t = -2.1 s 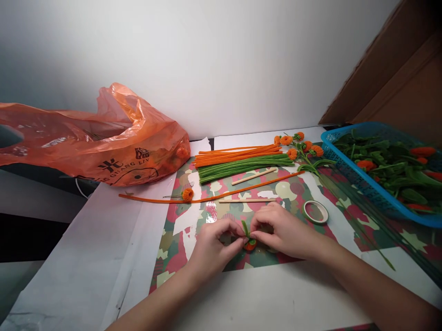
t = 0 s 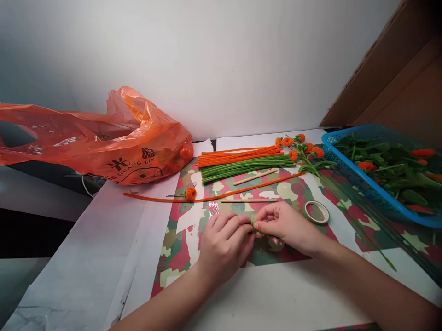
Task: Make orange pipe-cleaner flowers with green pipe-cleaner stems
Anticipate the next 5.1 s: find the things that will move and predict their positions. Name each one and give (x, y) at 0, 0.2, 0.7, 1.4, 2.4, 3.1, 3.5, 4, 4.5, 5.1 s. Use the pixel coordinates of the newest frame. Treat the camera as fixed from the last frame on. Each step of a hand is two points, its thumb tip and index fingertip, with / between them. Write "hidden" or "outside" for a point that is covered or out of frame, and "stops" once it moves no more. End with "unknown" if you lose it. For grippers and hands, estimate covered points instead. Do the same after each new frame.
orange pipe-cleaner flower with green stem: (252, 227) (252, 225) (255, 227) (250, 230) (239, 230) (240, 220) (244, 232) (244, 243) (245, 228) (250, 248)
strip of green floral tape: (272, 240) (273, 239) hidden hidden (250, 234) hidden hidden hidden hidden hidden
left hand: (251, 231)/(253, 233) (249, 227)/(252, 231) (251, 234)/(255, 242) (248, 232)/(248, 241) (249, 229)/(227, 224) (236, 223)/(233, 231) (242, 228)/(225, 227) (248, 231)/(232, 231) (243, 229)/(248, 234) (255, 236)/(247, 247)
right hand: (252, 227)/(258, 230) (251, 224)/(257, 229) (263, 232)/(265, 242) (259, 226)/(257, 236) (268, 237)/(262, 247) (244, 222)/(247, 226) (250, 224)/(251, 229) (251, 228)/(249, 236) (249, 224)/(249, 230) (250, 229)/(250, 236)

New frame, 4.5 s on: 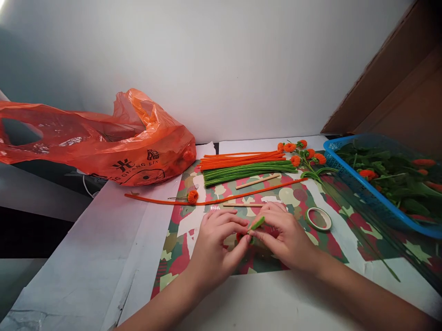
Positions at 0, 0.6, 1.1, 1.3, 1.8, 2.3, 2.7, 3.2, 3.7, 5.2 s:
orange pipe-cleaner flower with green stem: (249, 234) (253, 255) (251, 266) (253, 259) (251, 234) (250, 246) (248, 232) (255, 246) (246, 231) (245, 227)
left hand: (246, 234)/(251, 239) (259, 242)/(251, 253) (262, 253)/(253, 265) (257, 244)/(253, 256) (251, 234)/(252, 244) (254, 235)/(253, 243) (246, 234)/(251, 236) (252, 236)/(256, 247) (244, 231)/(246, 236) (238, 227)/(239, 236)
right hand: (252, 229)/(252, 236) (253, 235)/(254, 242) (251, 246)/(255, 248) (253, 237)/(255, 240) (254, 228)/(259, 234) (257, 235)/(259, 241) (252, 228)/(257, 235) (254, 231)/(258, 240) (246, 235)/(248, 249) (246, 231)/(254, 231)

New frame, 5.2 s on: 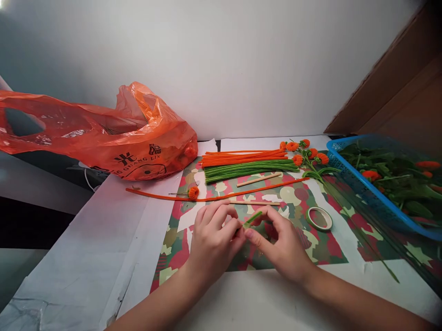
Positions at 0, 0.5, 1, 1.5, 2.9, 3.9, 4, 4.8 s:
orange pipe-cleaner flower with green stem: (246, 224) (241, 228) (250, 244) (250, 250) (250, 246) (248, 252) (248, 263) (249, 264)
left hand: (238, 224)/(240, 233) (241, 224)/(243, 230) (249, 233)/(248, 242) (254, 234)/(246, 246) (257, 240)/(252, 249) (256, 244)/(253, 255) (257, 251)/(252, 261) (257, 253)/(252, 264)
right hand: (247, 228)/(255, 228) (248, 228)/(251, 239) (255, 233)/(256, 234) (256, 231)/(255, 240) (252, 231)/(254, 237) (254, 236)/(252, 242) (255, 241)/(252, 246) (254, 242)/(255, 251)

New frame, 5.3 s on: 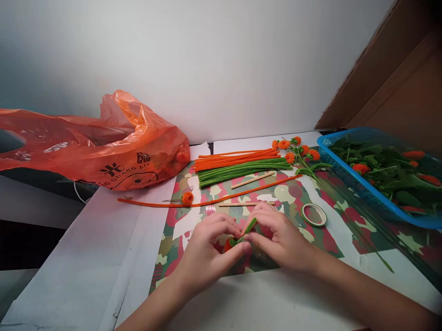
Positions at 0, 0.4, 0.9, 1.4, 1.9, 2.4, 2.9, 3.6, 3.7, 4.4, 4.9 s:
orange pipe-cleaner flower with green stem: (233, 243) (244, 293) (240, 262) (236, 238) (234, 242) (235, 270) (231, 271) (223, 229) (221, 229) (218, 214) (218, 212)
strip of green floral tape: hidden hidden hidden hidden hidden hidden hidden hidden hidden (236, 237) (242, 272)
left hand: (246, 242)/(243, 245) (253, 273)/(251, 287) (250, 247)/(245, 257) (248, 240)/(245, 249) (249, 243)/(247, 249) (251, 247)/(244, 262) (249, 248)/(249, 265) (239, 227)/(244, 217) (244, 229)/(245, 219) (237, 220)/(236, 222) (236, 219)/(235, 219)
right hand: (246, 234)/(247, 242) (249, 260)/(252, 266) (248, 239)/(251, 245) (247, 233)/(248, 240) (246, 235)/(245, 239) (247, 237)/(253, 244) (245, 242)/(244, 242) (246, 226)/(248, 236) (244, 225)/(246, 236) (237, 235)/(239, 246) (241, 239)/(237, 247)

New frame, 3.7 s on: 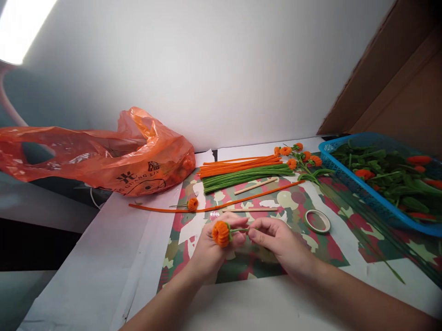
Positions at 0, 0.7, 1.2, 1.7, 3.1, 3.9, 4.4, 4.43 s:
orange pipe-cleaner flower with green stem: (224, 233) (222, 218) (222, 216) (221, 219) (231, 212) (227, 214) (230, 216) (230, 216)
strip of green floral tape: hidden (239, 242) (245, 275) (238, 264) (235, 257) (233, 263) (236, 270) (235, 270)
left hand: (247, 234)/(248, 224) (240, 224)/(239, 227) (239, 223)/(239, 224) (239, 224)/(233, 233) (243, 226)/(241, 229) (242, 225)/(231, 234) (239, 223)/(239, 227) (239, 223)/(240, 227)
right hand: (246, 229)/(249, 240) (240, 239)/(242, 250) (244, 243)/(240, 251) (238, 250)/(248, 256) (239, 245)/(248, 263) (239, 250)/(247, 266) stops

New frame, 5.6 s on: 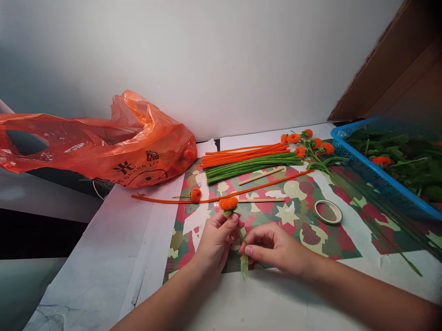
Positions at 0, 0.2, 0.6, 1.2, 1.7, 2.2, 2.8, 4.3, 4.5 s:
orange pipe-cleaner flower with green stem: (229, 207) (230, 208) (243, 199) (235, 204) (225, 204) (224, 201) (210, 208) (212, 214) (210, 214)
strip of green floral tape: (244, 259) (241, 256) (253, 256) (248, 251) (248, 239) (250, 235) hidden (250, 225) (250, 222)
left hand: (240, 214)/(238, 219) (242, 215)/(236, 221) (252, 226)/(256, 226) (253, 227)/(244, 238) (250, 224)/(242, 233) (250, 224)/(253, 233) (244, 220)/(249, 221) (245, 219)/(241, 216) (244, 219)/(240, 216)
right hand: (242, 249)/(244, 257) (241, 250)/(246, 260) (249, 245)/(249, 255) (248, 239)/(252, 256) (251, 239)/(250, 251) (251, 234)/(250, 245) (260, 239)/(253, 213) (259, 223)/(258, 232) (260, 222)/(259, 230)

